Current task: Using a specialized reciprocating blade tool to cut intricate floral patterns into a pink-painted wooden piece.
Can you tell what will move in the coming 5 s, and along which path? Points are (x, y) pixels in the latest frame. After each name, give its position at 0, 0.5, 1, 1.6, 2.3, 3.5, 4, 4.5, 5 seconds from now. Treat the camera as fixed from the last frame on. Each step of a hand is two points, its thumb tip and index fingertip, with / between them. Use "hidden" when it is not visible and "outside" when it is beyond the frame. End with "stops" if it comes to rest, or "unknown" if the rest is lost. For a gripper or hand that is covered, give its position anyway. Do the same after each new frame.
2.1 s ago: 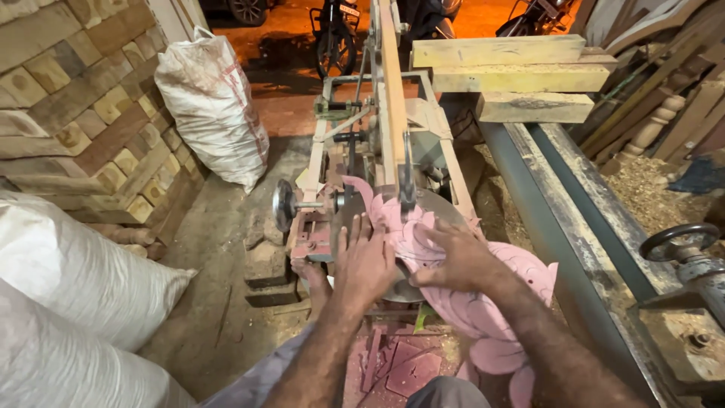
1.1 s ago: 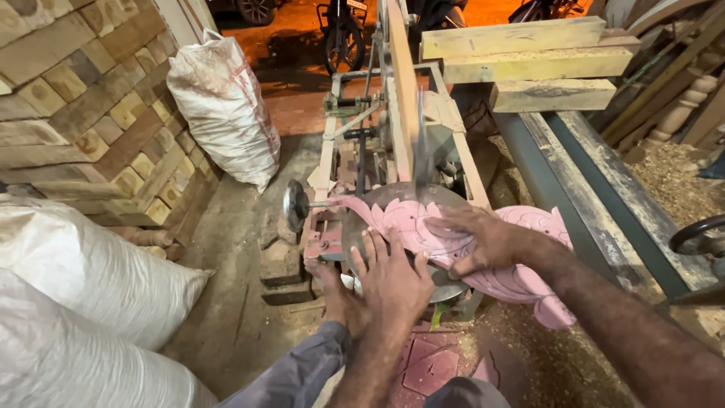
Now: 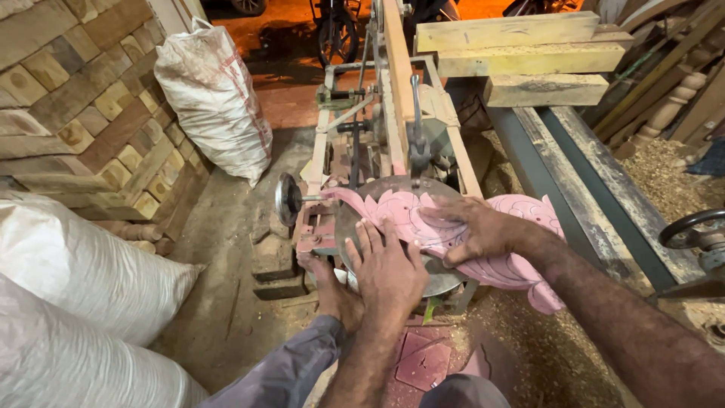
pink floral-patterned wooden panel: (470, 243) (469, 242) (472, 256) (475, 273) (465, 295) (457, 293) (452, 294) (450, 295) (448, 288)
left hand: (414, 245)/(381, 217) (407, 242)/(382, 214) (401, 237)/(380, 211) (399, 235)/(385, 205) (393, 232)/(385, 205) stops
right hand: (450, 268)/(423, 213) (449, 267)/(425, 213) (440, 270)/(423, 212) (435, 269)/(428, 212) (430, 241)/(435, 220) (428, 241)/(427, 222) (427, 241)/(429, 223) (427, 238)/(429, 221) (421, 227)/(418, 208)

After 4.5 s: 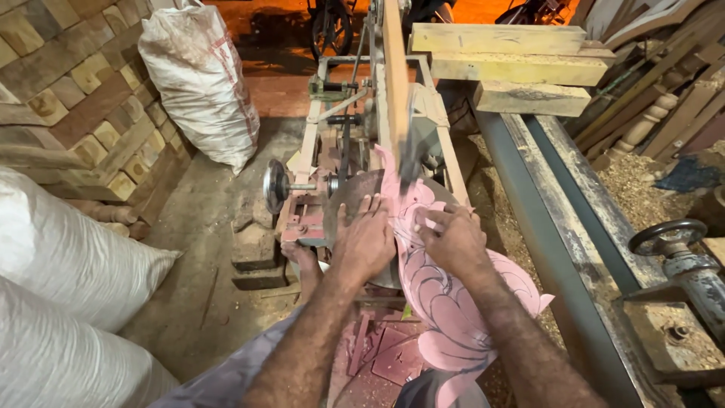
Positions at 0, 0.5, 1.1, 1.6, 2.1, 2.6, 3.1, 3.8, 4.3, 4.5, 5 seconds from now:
pink floral-patterned wooden panel: (439, 288) (437, 281) (436, 280) (435, 278) (430, 280) (426, 280) (423, 281) (421, 277) (417, 278) (415, 278) (411, 277)
left hand: (387, 224)/(385, 198) (385, 223)/(383, 201) (386, 221)/(384, 196) (417, 321)/(386, 285) (417, 323)/(389, 286) (407, 320)/(383, 285) (400, 315)/(380, 279) (392, 313)/(376, 279) (384, 310)/(371, 275) (378, 308)/(368, 275) (373, 302)/(366, 268)
right hand: (419, 231)/(422, 214) (414, 220)/(411, 201) (419, 219)/(407, 203) (417, 220)/(408, 205) (417, 221)/(409, 205) (414, 220)/(411, 204) stops

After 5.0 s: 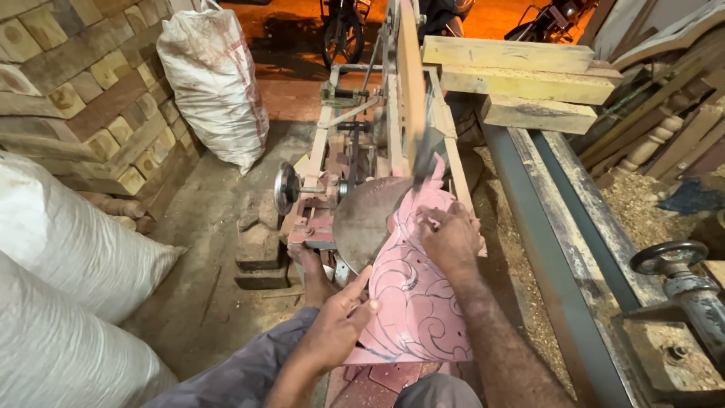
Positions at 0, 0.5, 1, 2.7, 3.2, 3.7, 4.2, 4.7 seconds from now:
pink floral-patterned wooden panel: (416, 282) (413, 281) (415, 282) (465, 276) (466, 266) (466, 265) (464, 269) (463, 272)
left hand: (378, 304)/(372, 270) (373, 298)/(368, 267) (378, 304)/(372, 271) (429, 267)/(374, 221) (448, 273)/(384, 216) (448, 269)/(382, 213) stops
right hand: (421, 226)/(422, 212) (420, 224)/(425, 210) (422, 226)/(425, 213) (425, 235)/(406, 217) (420, 229)/(406, 215) (422, 227)/(408, 214) (423, 227)/(410, 213) (427, 227)/(415, 212)

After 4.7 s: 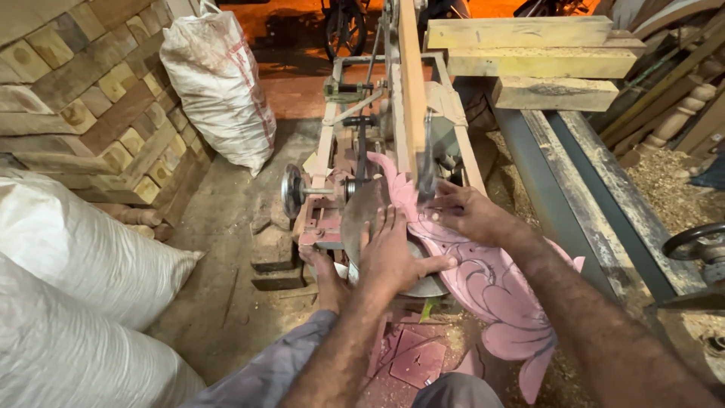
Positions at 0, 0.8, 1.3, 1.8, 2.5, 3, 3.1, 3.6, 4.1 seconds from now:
pink floral-patterned wooden panel: (476, 267) (451, 283) (439, 282) (432, 283) (423, 289) stops
left hand: (453, 265)/(392, 205) (425, 272)/(397, 207) (415, 268)/(405, 207) (409, 262)/(403, 212) (403, 267)/(395, 223) (381, 303)/(366, 277) (379, 304)/(371, 278) (378, 299)/(373, 277) (374, 294)/(368, 274)
right hand: (436, 223)/(422, 207) (436, 227)/(426, 209) (435, 227)/(430, 210) (435, 227)/(430, 208) (427, 226)/(431, 212) stops

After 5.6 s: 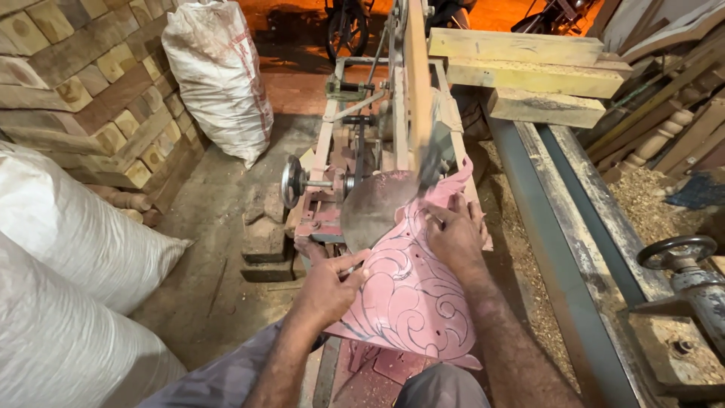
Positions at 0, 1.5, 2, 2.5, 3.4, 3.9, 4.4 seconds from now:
pink floral-patterned wooden panel: (408, 278) (414, 273) (425, 277) (451, 277) (476, 257) stops
left hand: (368, 273)/(368, 253) (372, 277)/(370, 258) (384, 293)/(378, 271) (303, 245)/(363, 255) (399, 235)/(390, 202) (405, 227)/(388, 187) (401, 211)/(399, 188)
right hand: (427, 221)/(422, 204) (428, 221)/(424, 204) (426, 225)/(422, 208) (435, 232)/(428, 213) (437, 267)/(440, 202) (425, 252)/(433, 211) (437, 244)/(431, 213)

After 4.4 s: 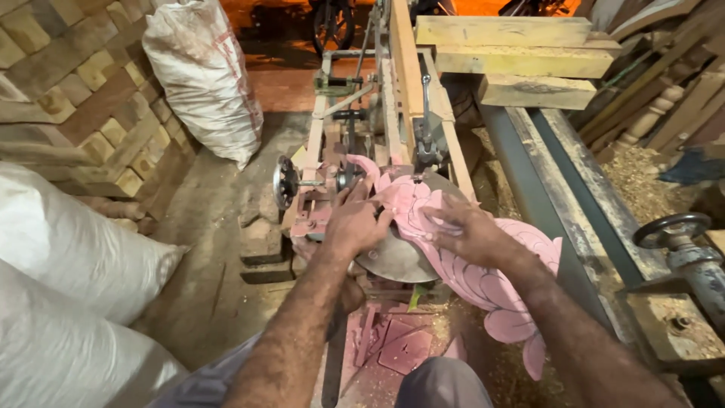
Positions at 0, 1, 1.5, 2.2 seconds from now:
pink floral-patterned wooden panel: (469, 256) (468, 251) (481, 245) (469, 237)
left hand: (391, 212)/(387, 188) (382, 216)/(372, 189) (414, 258)/(412, 245) (384, 190)/(378, 171)
right hand: (429, 243)/(421, 212) (428, 256)/(432, 210) (433, 239)/(437, 201) (422, 237)/(429, 202)

